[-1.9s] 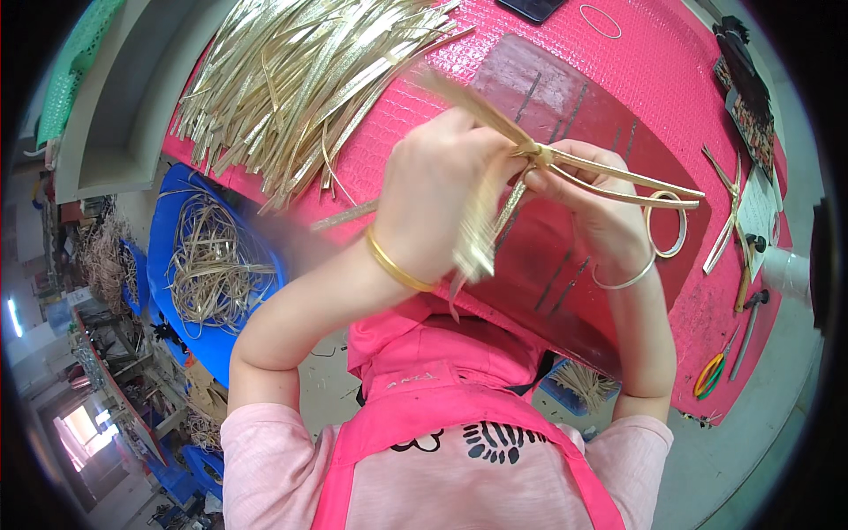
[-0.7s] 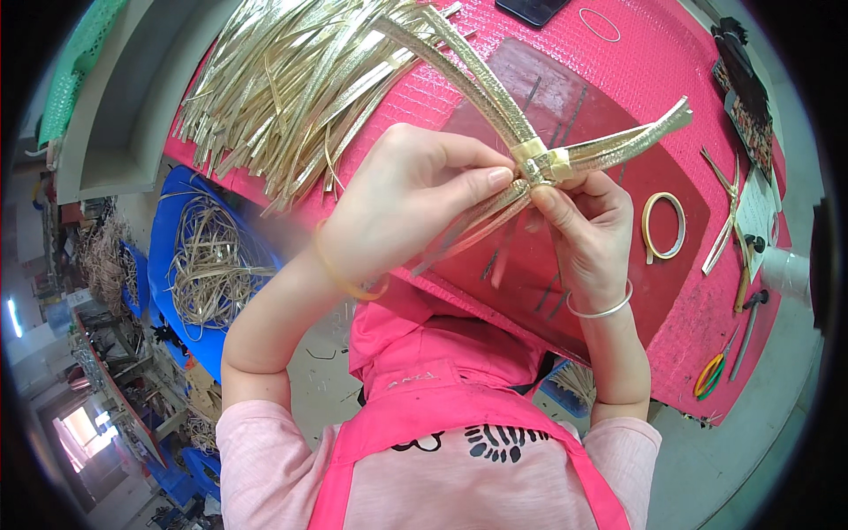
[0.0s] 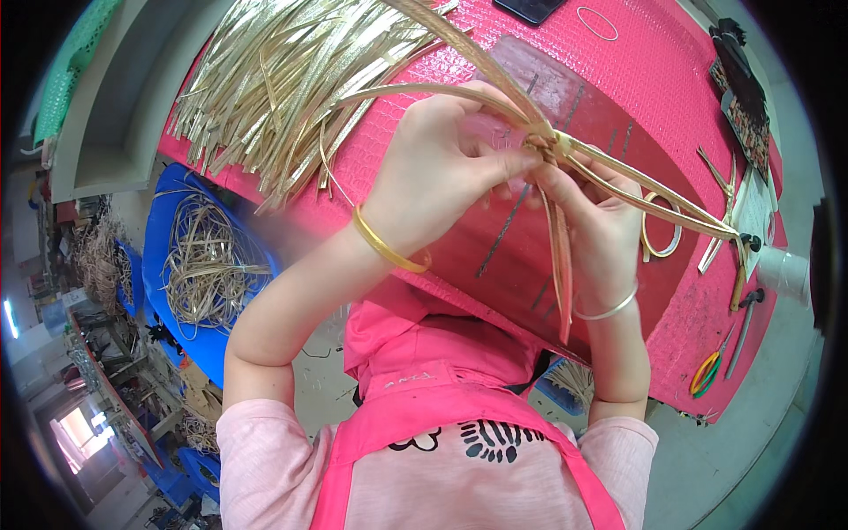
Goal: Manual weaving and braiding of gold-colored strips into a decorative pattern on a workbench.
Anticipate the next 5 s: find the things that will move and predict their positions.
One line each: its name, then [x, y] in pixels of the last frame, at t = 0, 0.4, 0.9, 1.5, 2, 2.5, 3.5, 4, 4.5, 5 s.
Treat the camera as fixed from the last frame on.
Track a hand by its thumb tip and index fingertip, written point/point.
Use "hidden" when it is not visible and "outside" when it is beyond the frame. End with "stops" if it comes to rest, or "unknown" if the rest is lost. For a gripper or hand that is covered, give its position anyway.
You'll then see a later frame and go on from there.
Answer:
braided gold strips: [547, 146] [547, 153] [552, 167] [536, 161] [550, 162] [550, 151] [567, 176] [566, 173] [549, 169] [546, 166]
left hand: [532, 155]/[528, 140] [530, 174]/[521, 176] [524, 176]/[514, 168] [507, 167]/[509, 151] [514, 181]/[518, 163] [539, 163]/[538, 184] [550, 202]/[550, 184] [537, 184]/[518, 176] [520, 187]/[524, 179] [516, 181]/[521, 171]
right hand: [544, 170]/[538, 143] [552, 166]/[539, 149] [549, 175]/[546, 173] [544, 168]/[531, 166] [541, 175]/[540, 174] [556, 169]/[572, 163] [583, 153]/[557, 161] [545, 195]/[536, 185] [543, 184]/[539, 178] [543, 186]/[536, 166]

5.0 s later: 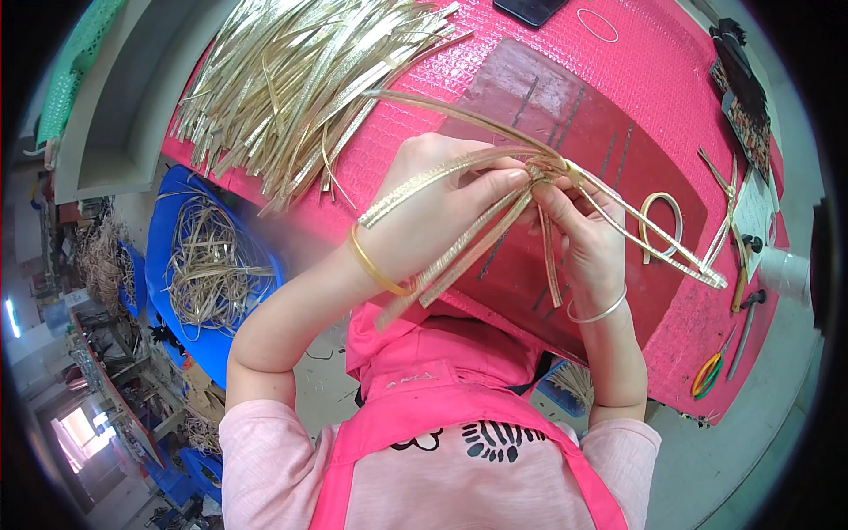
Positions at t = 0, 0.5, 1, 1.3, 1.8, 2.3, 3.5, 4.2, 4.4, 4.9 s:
braided gold strips: [545, 170] [548, 136] [559, 157] [564, 164] [563, 157] [560, 168] [573, 224] [559, 181] [561, 188] [565, 190]
roll of yellowish tape: [661, 225] [661, 225] [661, 225] [661, 225] [661, 225] [661, 225] [636, 263] [614, 275] [613, 270] [603, 289]
left hand: [515, 184]/[520, 175] [539, 148]/[549, 153] [559, 165]/[552, 168] [550, 183]/[532, 188] [551, 187]/[551, 193] [550, 200]/[549, 200] [548, 257]/[560, 253] [540, 215]/[549, 208] [539, 221]/[550, 211] [541, 226]/[570, 213]
right hand: [542, 190]/[535, 169] [559, 152]/[567, 141] [572, 172]/[561, 160] [576, 170]/[570, 159] [567, 189]/[568, 187] [570, 199]/[566, 201] [568, 237]/[569, 230] [559, 226]/[557, 223] [553, 223]/[555, 221] [561, 246]/[567, 218]

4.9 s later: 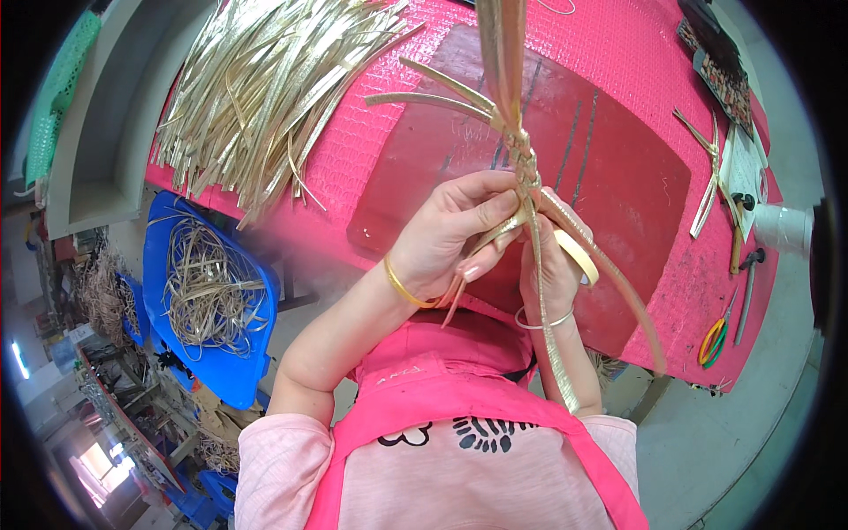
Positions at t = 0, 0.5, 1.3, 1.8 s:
braided gold strips: [523, 162] [544, 186] [491, 174] [479, 149]
roll of yellowish tape: [576, 258] [575, 257] [553, 250] [691, 281]
left hand: [501, 201]/[531, 184] [488, 201]/[504, 188] [473, 197]/[481, 184] [469, 173]/[477, 176]
right hand: [528, 219]/[531, 190] [521, 232]/[522, 200] [496, 209]/[499, 210] [696, 244]/[689, 235]

